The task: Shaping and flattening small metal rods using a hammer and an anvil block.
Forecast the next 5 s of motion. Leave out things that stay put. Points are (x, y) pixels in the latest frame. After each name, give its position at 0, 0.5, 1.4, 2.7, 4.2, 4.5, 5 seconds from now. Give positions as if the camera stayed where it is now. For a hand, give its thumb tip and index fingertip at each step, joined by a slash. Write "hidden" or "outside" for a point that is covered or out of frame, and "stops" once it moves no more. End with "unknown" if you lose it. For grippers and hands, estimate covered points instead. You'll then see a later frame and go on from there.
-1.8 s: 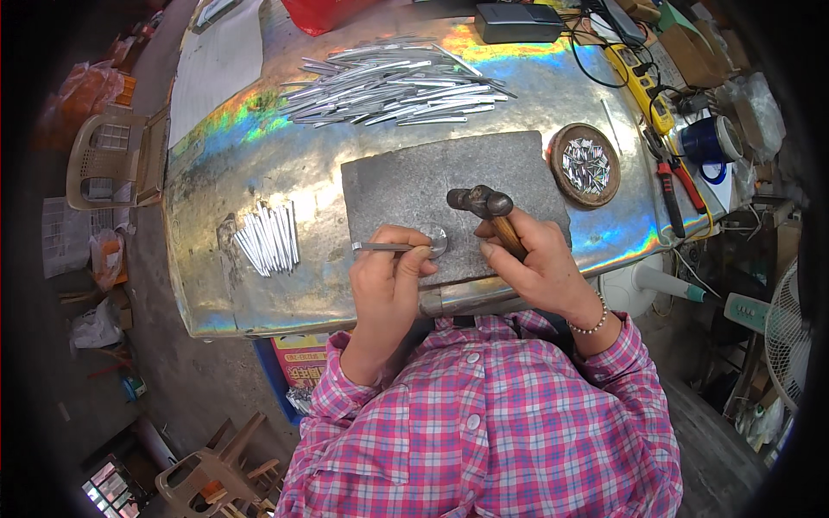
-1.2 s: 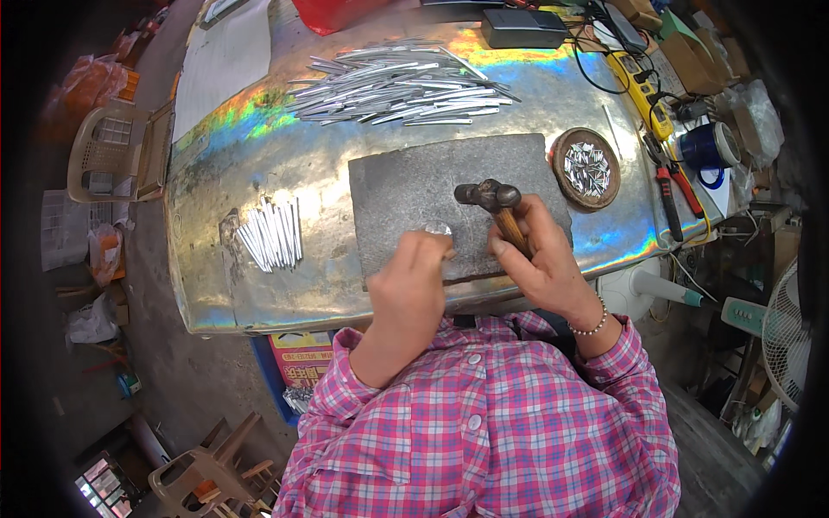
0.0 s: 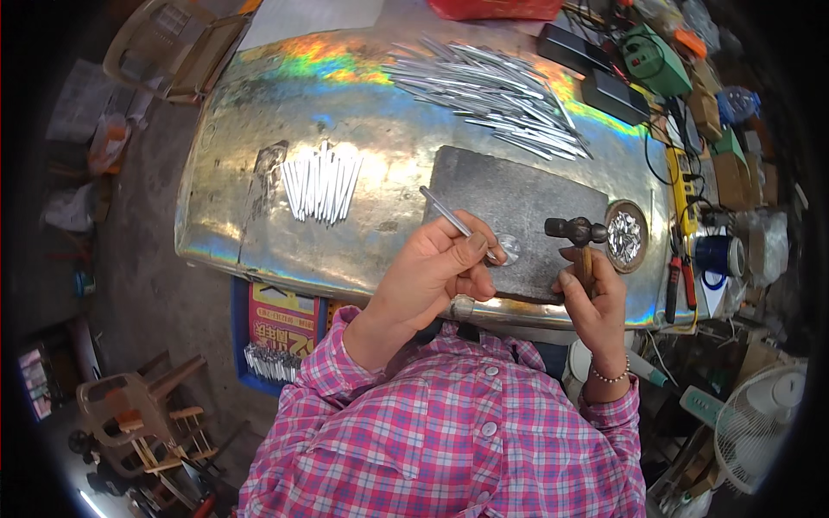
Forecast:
ball-peen hammer with wooden handle: (583, 255) (573, 250) (566, 252) (546, 253) (642, 227) (614, 261) (555, 277)
thin silver metal rod: hidden hidden hidden (385, 96) (426, 248) (457, 264) (473, 274)
small silver metal piece: hidden hidden hidden hidden hidden (578, 279) (508, 302)
left hand: (479, 237)/(488, 243) (470, 239)/(476, 245) (301, 165)/(294, 143) (371, 110)/(377, 99) (440, 256)/(444, 250) (466, 269)/(474, 261) (473, 271)/(494, 274)
right hand: (563, 277)/(564, 257) (552, 269)/(553, 256) (550, 273)/(551, 260) (539, 275)/(541, 254) (627, 238)/(629, 237) (588, 280)/(587, 267) (518, 305)/(519, 297)

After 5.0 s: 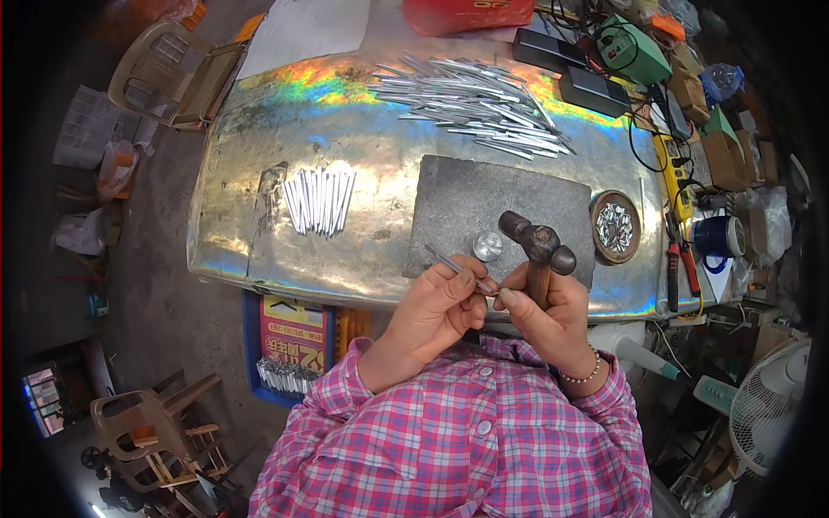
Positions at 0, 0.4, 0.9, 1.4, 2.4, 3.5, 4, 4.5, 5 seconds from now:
ball-peen hammer with wooden handle: (539, 268) (523, 288) (563, 244) (551, 251) (545, 252) (568, 249) (568, 243) (569, 244) (561, 249)
thin silver metal rod: (460, 271) (459, 267) (439, 238) (461, 242) (485, 283) (437, 225) (420, 222) (295, 193) hidden
left hand: (459, 268)/(480, 270) (460, 266)/(480, 270) (443, 237)/(458, 239) (477, 248)/(482, 250) (483, 262)/(493, 255) (457, 233)/(465, 238) (445, 236)/(451, 238) (308, 214)/(300, 206) (374, 177)/(368, 163)
right hand: (504, 297)/(506, 290) (497, 295)/(511, 277) (559, 262)/(550, 249) (533, 272)/(534, 260) (532, 275)/(534, 258) (560, 277)/(565, 243) (551, 266)/(550, 251) (554, 267)/(554, 252) (549, 271)/(550, 256)

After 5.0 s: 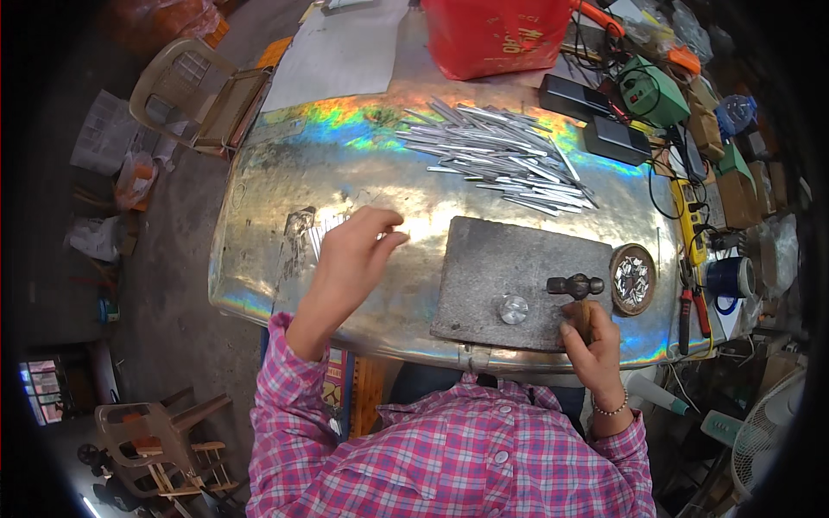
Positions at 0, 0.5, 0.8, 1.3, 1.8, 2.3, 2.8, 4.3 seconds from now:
ball-peen hammer with wooden handle: (579, 306) (572, 313) (573, 313) (572, 310) (570, 307) (567, 306) (645, 276) (609, 304)
thin silver metal rod: hidden hidden hidden hidden hidden (451, 178) (463, 313) (474, 334)
left hand: (403, 237)/(398, 222) (519, 204)/(520, 195) (512, 201)/(511, 192) (508, 208)/(505, 193) (507, 202)/(509, 195) (447, 193)/(463, 179) (457, 322)/(471, 312) (486, 344)/(498, 338)
right hand: (567, 327)/(569, 312) (558, 331)/(563, 315) (558, 332)/(563, 314) (559, 328)/(564, 310) (558, 325)/(563, 309) (557, 327)/(562, 308) (637, 287)/(641, 281) (585, 327)/(584, 322)

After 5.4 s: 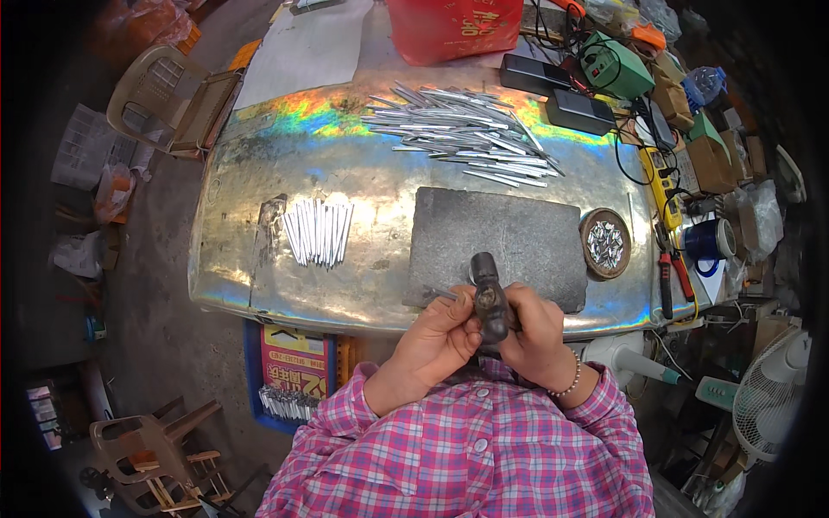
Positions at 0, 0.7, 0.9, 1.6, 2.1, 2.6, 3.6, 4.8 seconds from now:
ball-peen hammer with wooden handle: (494, 308) (537, 264) (533, 267) (532, 267) (532, 284) (549, 319) (553, 265) (552, 269)
thin silver metal rod: hidden (442, 264) (449, 270) (451, 267) (493, 296) (496, 290) (424, 255) hidden
left hand: (455, 292)/(473, 292) (468, 274)/(468, 269) (473, 278)/(477, 277) (469, 278)/(472, 276) (476, 290)/(489, 281) (477, 288)/(491, 283) (445, 266)/(451, 274) (429, 178)/(428, 166)
right hand: (483, 319)/(497, 297) (522, 286)/(522, 278) (522, 290)/(521, 282) (522, 291)/(521, 280) (529, 307)/(533, 274) (562, 363)/(565, 315) (540, 286)/(539, 271) (539, 288)/(541, 276)

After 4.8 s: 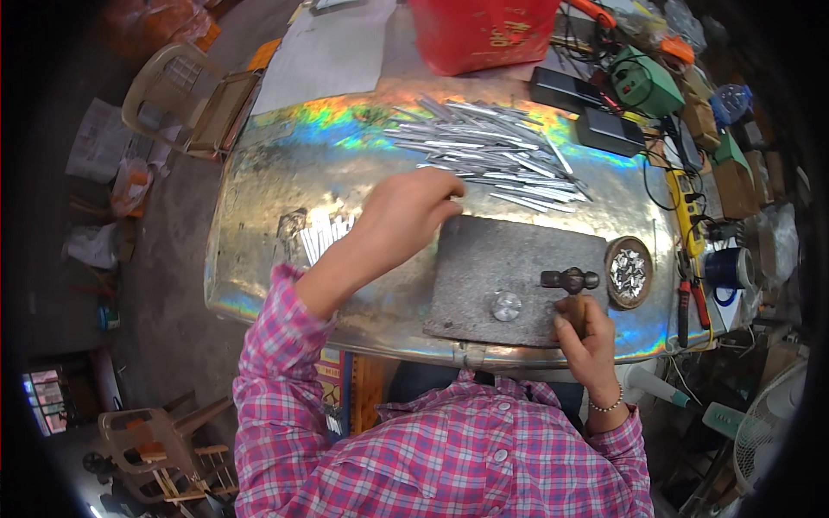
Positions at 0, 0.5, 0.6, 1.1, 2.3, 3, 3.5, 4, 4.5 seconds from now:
ball-peen hammer with wooden handle: (574, 300) (573, 305) (576, 304) (575, 300) (637, 268) (660, 255) (558, 312) (538, 331) (543, 317)
thin silver metal rod: hidden hidden hidden hidden (453, 303) (456, 319) (465, 323) (470, 323) (463, 332)
small silver metal piece: hidden hidden hidden hidden hidden hidden (523, 352) (500, 362) (501, 356)
left hand: (455, 204)/(455, 190) (508, 200)/(509, 191) (513, 198)/(516, 191) (487, 174)/(501, 164) (451, 308)/(462, 298) (471, 338)/(473, 328) (481, 336)/(490, 329) (476, 335)/(492, 333) (491, 348)/(495, 345)
right hand: (559, 320)/(562, 307) (556, 323)/(558, 314) (560, 321)/(561, 311) (559, 317)/(560, 307) (630, 280)/(641, 266) (648, 273)/(652, 270) (534, 348)/(532, 338) (515, 364)/(508, 348) (515, 358)/(514, 344)

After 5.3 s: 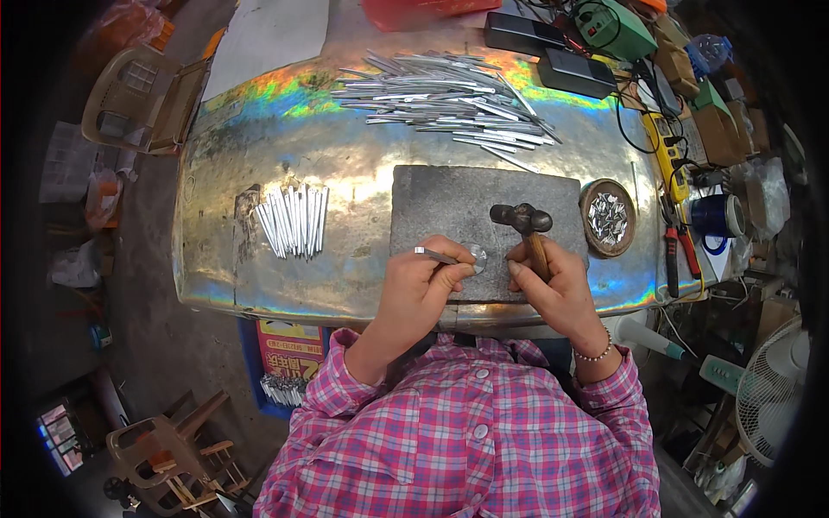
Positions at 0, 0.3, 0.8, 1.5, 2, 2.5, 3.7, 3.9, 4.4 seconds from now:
ball-peen hammer with wooden handle: (532, 241) (531, 242) (537, 244) (542, 258) (654, 380) (556, 243) (536, 237) stops
thin silver metal rod: (444, 258) (449, 262) (482, 274) (488, 286) (490, 277) (405, 251) (267, 227) hidden hidden
left hand: (464, 264)/(469, 265) (467, 265)/(470, 266) (469, 266)/(471, 263) (473, 280)/(481, 271) (474, 274)/(483, 265) (418, 257)/(436, 262) (280, 234)/(264, 230) (324, 221)/(273, 202) (324, 212)/(288, 180)
right hand: (516, 267)/(514, 258) (514, 268)/(515, 261) (524, 270)/(523, 247) (529, 285)/(534, 251) (587, 373)/(588, 321) (558, 269)/(562, 235) (514, 264)/(509, 251) (510, 263)/(506, 251) (506, 264)/(504, 253)

